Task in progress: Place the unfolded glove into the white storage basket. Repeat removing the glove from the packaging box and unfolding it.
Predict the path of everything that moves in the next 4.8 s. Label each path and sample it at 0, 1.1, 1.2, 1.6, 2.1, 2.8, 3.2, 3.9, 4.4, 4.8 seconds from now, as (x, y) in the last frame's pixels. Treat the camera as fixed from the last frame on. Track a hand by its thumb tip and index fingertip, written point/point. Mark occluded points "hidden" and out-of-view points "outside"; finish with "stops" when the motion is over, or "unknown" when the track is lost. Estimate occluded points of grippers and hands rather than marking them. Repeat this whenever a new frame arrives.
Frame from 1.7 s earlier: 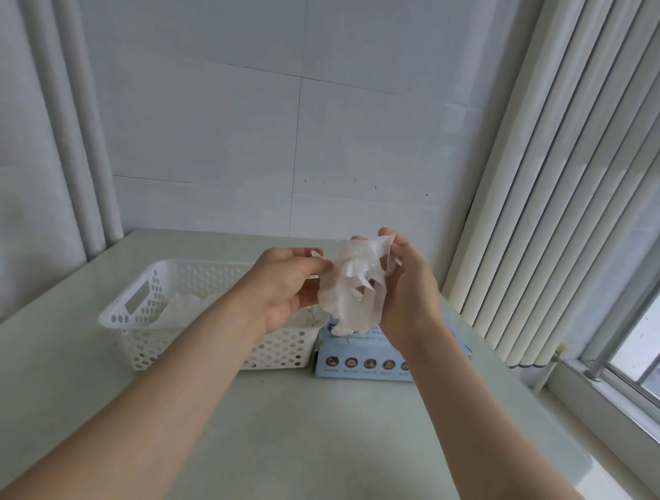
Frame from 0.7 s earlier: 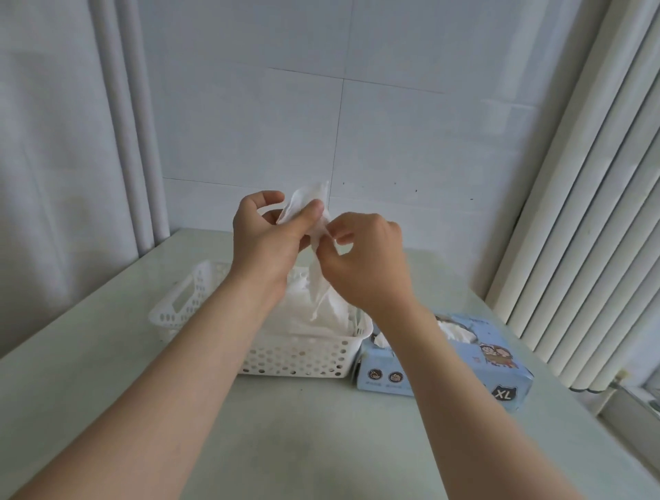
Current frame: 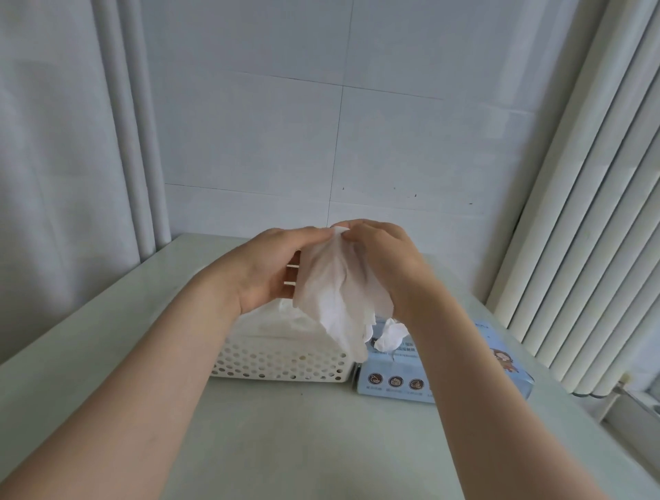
white disposable glove: (338, 289) (268, 302) (264, 307) (267, 316) (270, 320) (292, 338) stops
white disposable glove: hidden hidden hidden hidden hidden (404, 327) (421, 325) (503, 302) (464, 307) (408, 309)
left hand: (331, 232)/(340, 251) (229, 285)/(243, 262) (221, 287)/(239, 267) (261, 315)/(274, 299) (262, 342)/(272, 307) (390, 310)/(394, 303) (423, 351)/(404, 333) (417, 350)/(389, 351) (429, 304)/(427, 299) (383, 261)/(390, 272)
right hand: (351, 241)/(331, 241) (322, 274)/(325, 264) (322, 280)/(325, 263) (296, 328)/(292, 302) (296, 323)/(307, 339) (430, 297)/(416, 292) (429, 316)/(428, 319) (562, 264)/(543, 273) (497, 287)/(483, 289) (457, 313)/(436, 285)

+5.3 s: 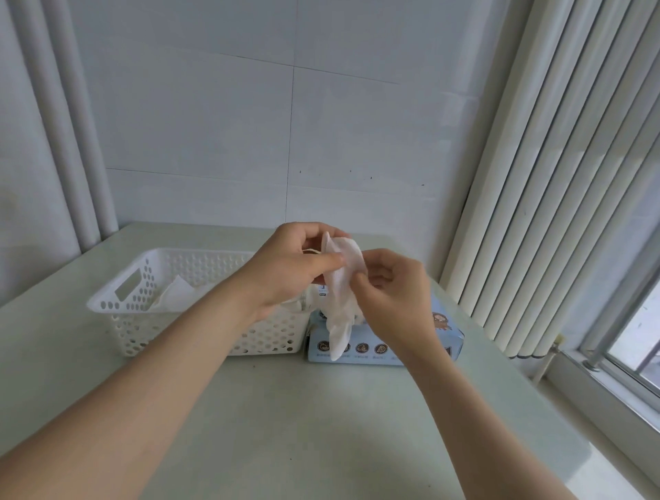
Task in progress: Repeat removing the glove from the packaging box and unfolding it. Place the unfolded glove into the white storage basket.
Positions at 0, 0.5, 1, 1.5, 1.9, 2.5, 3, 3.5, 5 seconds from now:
white disposable glove: (340, 289) (336, 299) (308, 280) (236, 273) (218, 290) (193, 297) (205, 282) (225, 296) (215, 305)
left hand: (339, 257)/(347, 245) (308, 233)/(314, 251) (268, 214)/(271, 225) (189, 226)/(179, 240) (161, 272)/(167, 258) (203, 306)/(219, 302) (222, 313)/(222, 304) (215, 329)/(239, 287) (342, 306)/(322, 300)
right hand: (357, 273)/(348, 266) (361, 263)/(348, 280) (336, 254)/(333, 262) (258, 240)/(262, 242) (237, 266)/(251, 241) (215, 296)/(209, 316) (219, 288)/(247, 312) (250, 308)/(236, 286) (368, 297)/(363, 298)

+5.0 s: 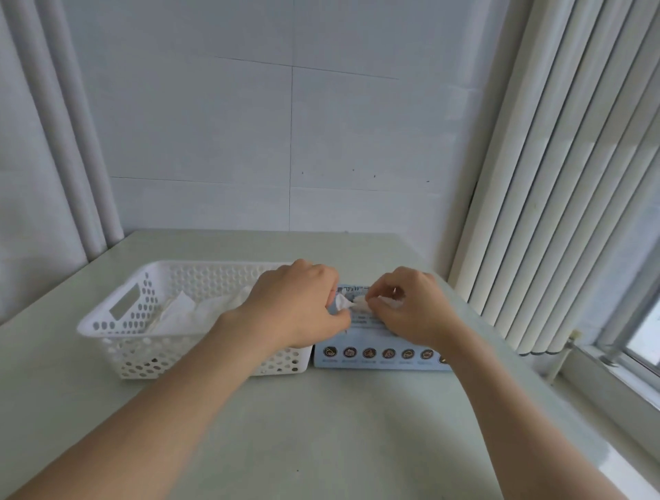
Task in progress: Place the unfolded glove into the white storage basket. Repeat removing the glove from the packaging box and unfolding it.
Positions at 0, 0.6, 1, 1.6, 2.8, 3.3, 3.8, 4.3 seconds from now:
white disposable glove: (358, 303) (364, 303) (378, 289) (411, 266) (336, 287) (333, 290) (324, 290) (309, 276)
left hand: (347, 310)/(326, 305) (365, 328)/(349, 290) (364, 329)/(354, 289) (362, 330)/(360, 312) (334, 244)/(317, 262) (317, 239)/(306, 259) (303, 223)/(286, 246) (273, 201)/(264, 220)
right hand: (374, 299)/(369, 300) (373, 286)/(373, 290) (415, 245)/(407, 258) (483, 226)/(458, 235) (339, 260)/(353, 239) (349, 265)/(333, 273) (343, 253)/(328, 260) (346, 284)/(328, 281)

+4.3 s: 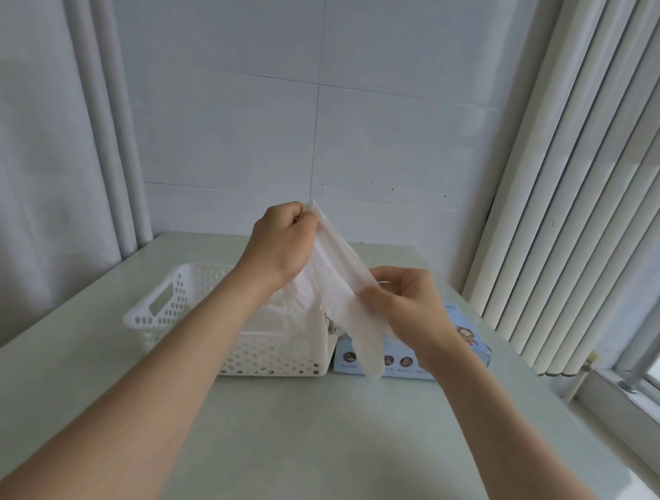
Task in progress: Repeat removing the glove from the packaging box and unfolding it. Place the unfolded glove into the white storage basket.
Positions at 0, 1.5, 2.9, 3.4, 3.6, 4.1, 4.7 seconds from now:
white disposable glove: (335, 283) (233, 308) (256, 315) stops
white disposable glove: hidden hidden hidden hidden (376, 317) (389, 308) (407, 294)
left hand: (305, 212)/(296, 230) (185, 284)/(195, 278) (240, 335)/(259, 298) (289, 280)/(305, 286) (360, 294)/(365, 295) (384, 329)/(361, 326) (385, 332)/(394, 314)
right hand: (369, 293)/(353, 289) (278, 297)/(293, 270) (304, 326)/(295, 312) (330, 276)/(321, 273) (405, 274)/(386, 271) (400, 292)/(396, 297) (435, 261)/(425, 278)

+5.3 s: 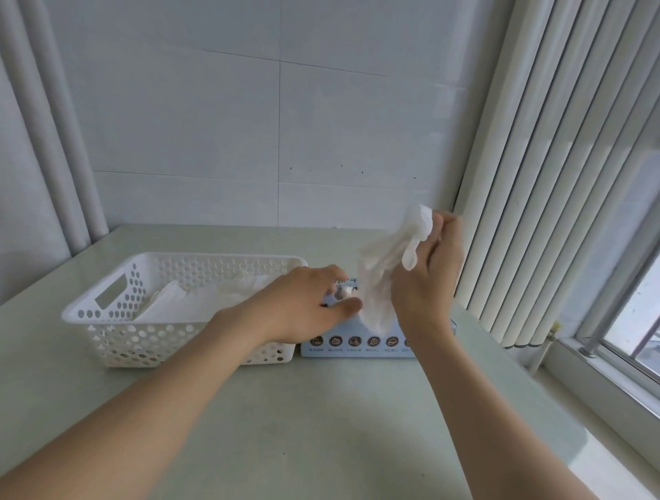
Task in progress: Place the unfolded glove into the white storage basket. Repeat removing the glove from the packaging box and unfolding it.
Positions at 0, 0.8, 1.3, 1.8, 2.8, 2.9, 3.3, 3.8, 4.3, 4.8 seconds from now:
white disposable glove: (390, 266) (328, 296) (328, 293) (324, 293) (258, 267) (236, 273) (208, 289) (209, 300) (223, 303) (233, 295)
left hand: (361, 300)/(351, 279) (323, 242)/(327, 248) (306, 244)/(309, 247) (299, 225)/(298, 239) (232, 226)/(221, 229) (209, 231)/(197, 233) (179, 265)/(164, 260) (168, 274)/(161, 263) (210, 328)/(231, 293) (234, 309)/(237, 282)
right hand: (428, 224)/(416, 231) (415, 236)/(399, 230) (360, 266)/(372, 285) (352, 252)/(345, 272) (292, 214)/(296, 220) (267, 217)/(273, 220) (233, 254)/(245, 254) (230, 279)/(233, 265) (264, 324)/(241, 304) (243, 290)/(241, 273)

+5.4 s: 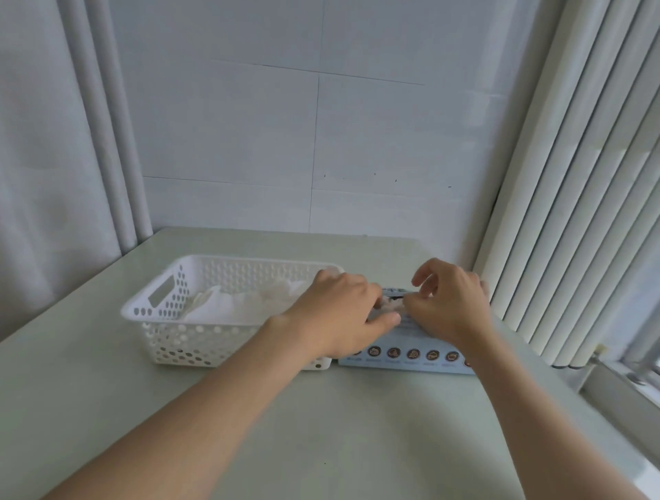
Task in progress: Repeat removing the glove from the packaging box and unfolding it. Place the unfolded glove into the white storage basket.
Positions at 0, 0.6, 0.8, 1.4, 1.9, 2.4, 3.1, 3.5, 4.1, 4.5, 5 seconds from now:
white disposable glove: (392, 304) (398, 303) (396, 305) (398, 299) (405, 291) (434, 278) (415, 269) (364, 291) (359, 303) (343, 298) (286, 289)
left hand: (399, 313)/(383, 305) (395, 331)/(385, 306) (393, 334)/(381, 312) (393, 334)/(375, 316) (394, 335)/(371, 319) (396, 332)/(391, 290) (377, 246)/(368, 272) (366, 231)/(368, 247) (362, 235)/(345, 254) (323, 216)/(314, 239) (241, 248)/(223, 262)
right hand: (412, 296)/(413, 284) (412, 280)/(410, 284) (409, 277)/(411, 284) (412, 272)/(416, 286) (440, 248)/(439, 284) (483, 234)/(463, 269) (424, 254)/(422, 262) (399, 237)/(367, 280) (389, 276)/(380, 291) (376, 276)/(369, 283) (313, 252)/(313, 247)

